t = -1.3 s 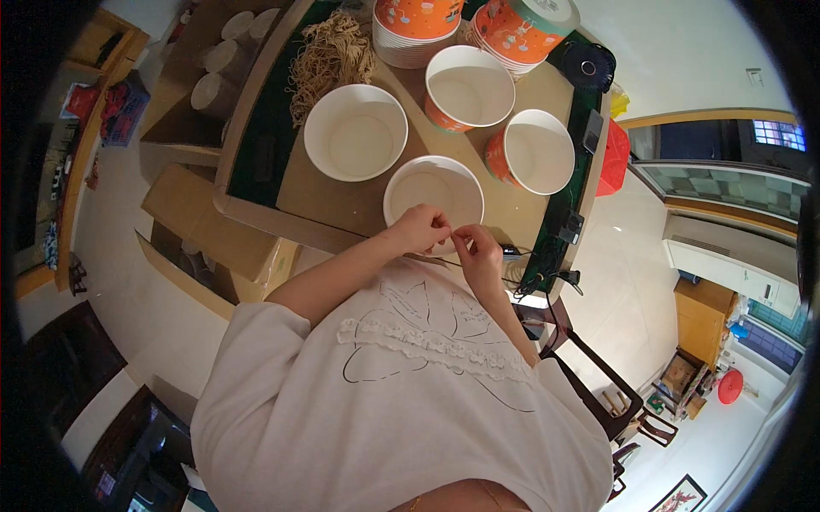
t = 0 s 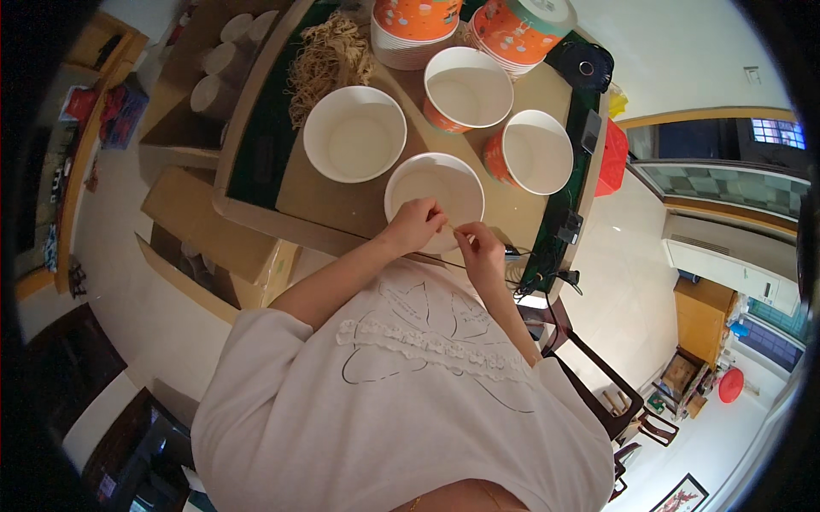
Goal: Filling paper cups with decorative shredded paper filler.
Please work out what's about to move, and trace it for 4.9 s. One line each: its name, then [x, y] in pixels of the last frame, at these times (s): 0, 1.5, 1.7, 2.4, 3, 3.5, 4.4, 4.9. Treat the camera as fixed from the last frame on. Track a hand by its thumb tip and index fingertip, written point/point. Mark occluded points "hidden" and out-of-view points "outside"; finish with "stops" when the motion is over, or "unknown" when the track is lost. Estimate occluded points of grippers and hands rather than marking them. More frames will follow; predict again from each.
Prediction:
orange Halloween paper bucket: [436, 198] [443, 223] [443, 223] [437, 189] [437, 189] [446, 170] [445, 176] [443, 176]
tan twine strand: [450, 227] hidden hidden [436, 250] [446, 243] [453, 238] [422, 162] [418, 165]
left hand: [444, 218]/[438, 220] [407, 236]/[404, 230] [398, 237]/[393, 232] [440, 233]/[443, 236] [416, 229]/[422, 220] [445, 221]/[447, 215] [443, 232]/[440, 226] [448, 221]/[451, 222]
right hand: [457, 234]/[461, 233] [483, 241]/[483, 238] [488, 211]/[479, 207] [438, 266]/[432, 261] [537, 232]/[545, 219] [463, 267]/[455, 265] [488, 236]/[485, 231] [466, 233]/[464, 236]

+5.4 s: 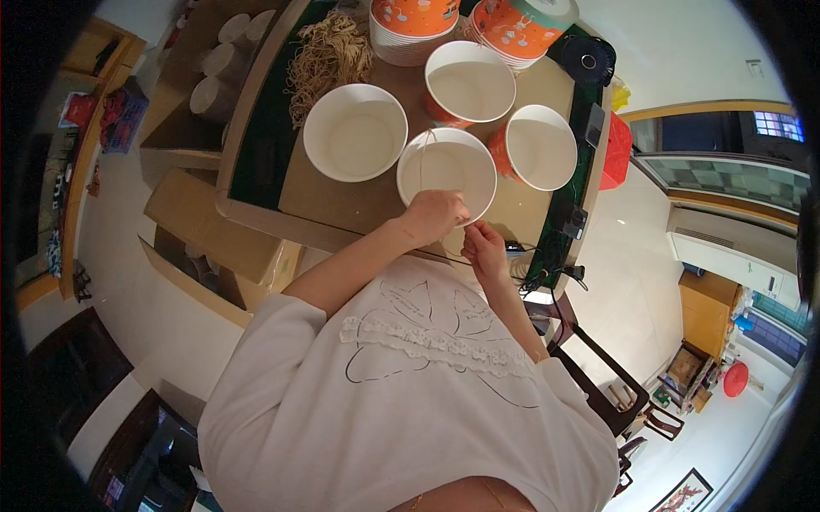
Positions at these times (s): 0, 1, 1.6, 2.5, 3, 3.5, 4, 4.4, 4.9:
tan twine strand: [422, 163] [422, 160] [456, 222] [462, 215] [465, 215] [465, 216] [464, 215] [419, 161] [416, 163]
left hand: [456, 220]/[459, 221] [463, 213]/[458, 206] [436, 235]/[430, 226] [457, 218]/[456, 207] [463, 216]/[461, 210] [461, 206]/[459, 202] [456, 211]/[452, 204] [462, 223]/[459, 217] [462, 206]/[462, 212]
right hand: [469, 225]/[467, 227] [471, 201]/[475, 195] [469, 212]/[472, 207] [470, 208]/[469, 205] [476, 213]/[475, 209] [476, 210]/[475, 205] [476, 206]/[474, 202] [475, 209]/[473, 205] [470, 216]/[474, 214]

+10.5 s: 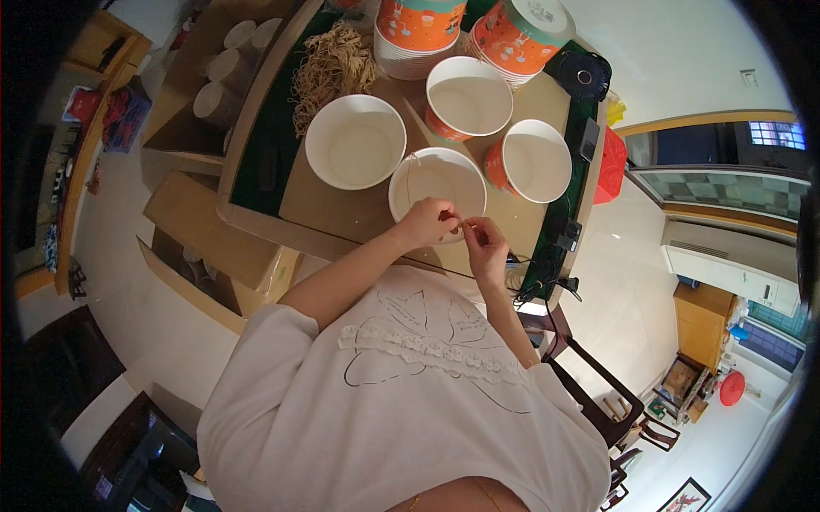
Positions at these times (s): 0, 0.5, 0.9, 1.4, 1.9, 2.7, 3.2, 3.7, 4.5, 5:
orange Halloween paper bucket: [438, 191] [437, 190] [437, 190] [438, 190] [438, 190] [437, 189] [436, 190] [428, 210] [421, 224] [436, 231]
tan twine strand: [407, 180] [407, 181] [406, 182] [454, 224] [457, 223] [453, 220] [462, 225] [476, 234] [388, 238] [465, 227]
left hand: [455, 221]/[456, 223] [455, 214]/[456, 214] [461, 219]/[458, 217] [449, 226]/[446, 222] [455, 222]/[453, 219] [448, 221]/[446, 218] [453, 225]/[447, 224] [478, 237]/[474, 238] [474, 259]/[471, 257] [412, 203]/[409, 196]
right hand: [466, 228]/[468, 224] [464, 229]/[467, 227] [466, 229]/[468, 227] [462, 232]/[466, 230] [460, 229]/[464, 228] [461, 231]/[464, 229] [470, 232]/[473, 229] [474, 243]/[478, 237] [472, 236]/[473, 231] [478, 224]/[486, 210]

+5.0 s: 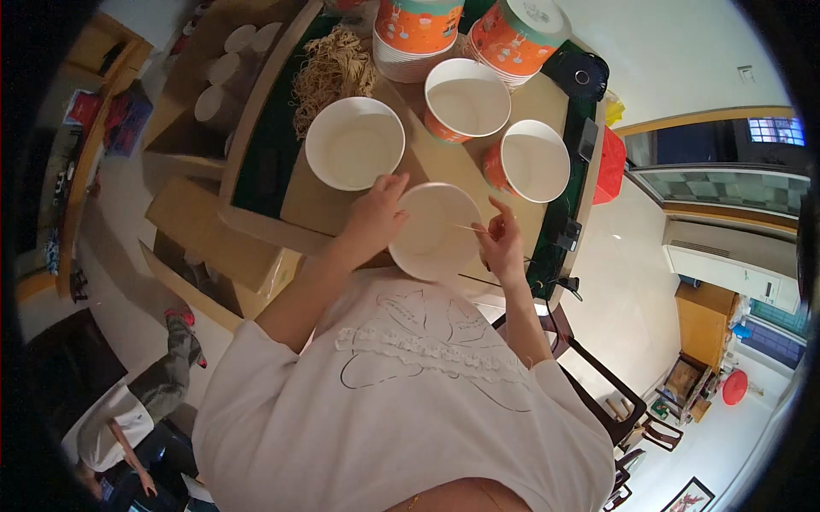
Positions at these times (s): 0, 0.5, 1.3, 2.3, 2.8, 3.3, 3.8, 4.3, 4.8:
orange Halloween paper bucket: [436, 232] [443, 244] [492, 167] [523, 28] stops
orange Halloween paper bucket: [355, 143] [355, 143] [355, 143] [350, 144] [422, 182] [430, 189] stops
tan twine strand: [464, 228] [474, 206] [494, 162] hidden hidden hidden hidden hidden hidden
left hand: [411, 204]/[408, 197] [419, 200]/[412, 215] [433, 164]/[448, 145] [304, 142]/[288, 120] [385, 179]/[382, 166] [346, 200]/[343, 192] [323, 134]/[321, 133] [322, 82]/[316, 74] [363, 189]/[363, 183]
right hand: [477, 224]/[485, 210] [479, 207]/[474, 220] [553, 214]/[552, 168] [574, 123]/[565, 102] outside [552, 358]/[525, 381] [564, 326]/[522, 333] [484, 247]/[465, 235] [443, 217]/[433, 217]

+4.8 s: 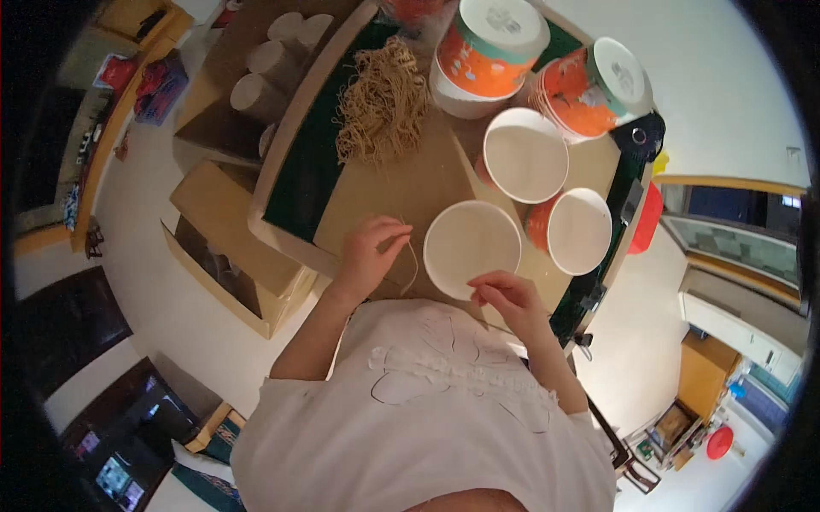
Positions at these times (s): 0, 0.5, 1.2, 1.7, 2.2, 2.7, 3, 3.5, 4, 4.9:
orange Halloween paper bucket: [473, 250] [473, 250] [472, 248] [472, 246] [460, 229] [436, 225] [442, 227] [440, 227] [438, 230] [435, 254]
tan twine strand: [414, 262] [437, 291] [489, 284] [522, 280] [510, 276] [478, 251] [481, 250] [480, 251] [475, 275] [488, 251]
left hand: [407, 244]/[408, 238] [426, 327]/[428, 323] [474, 288]/[479, 280] [520, 278]/[513, 278] [492, 269]/[504, 237] [465, 257]/[469, 238] [465, 261]/[475, 236] [467, 262]/[478, 239] [471, 254]/[478, 245] [466, 245]/[473, 245]
right hand: [483, 289]/[473, 287] [445, 264]/[430, 278] [550, 289]/[542, 274] [526, 284]/[530, 261] [518, 253]/[519, 248] [480, 252]/[487, 248] [483, 253]/[489, 249] [484, 252]/[489, 246] [485, 255]/[490, 250] [489, 266]/[486, 254]

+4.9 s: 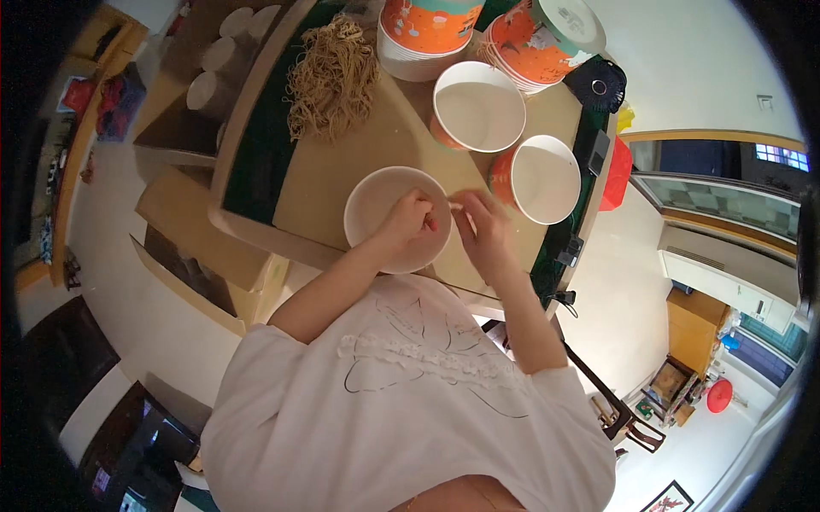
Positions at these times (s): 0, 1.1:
orange Halloween paper bucket: [397, 219] [401, 191]
left hand: [429, 207]/[436, 206] [442, 223]/[444, 219]
right hand: [452, 219]/[448, 208] [446, 194]/[450, 190]

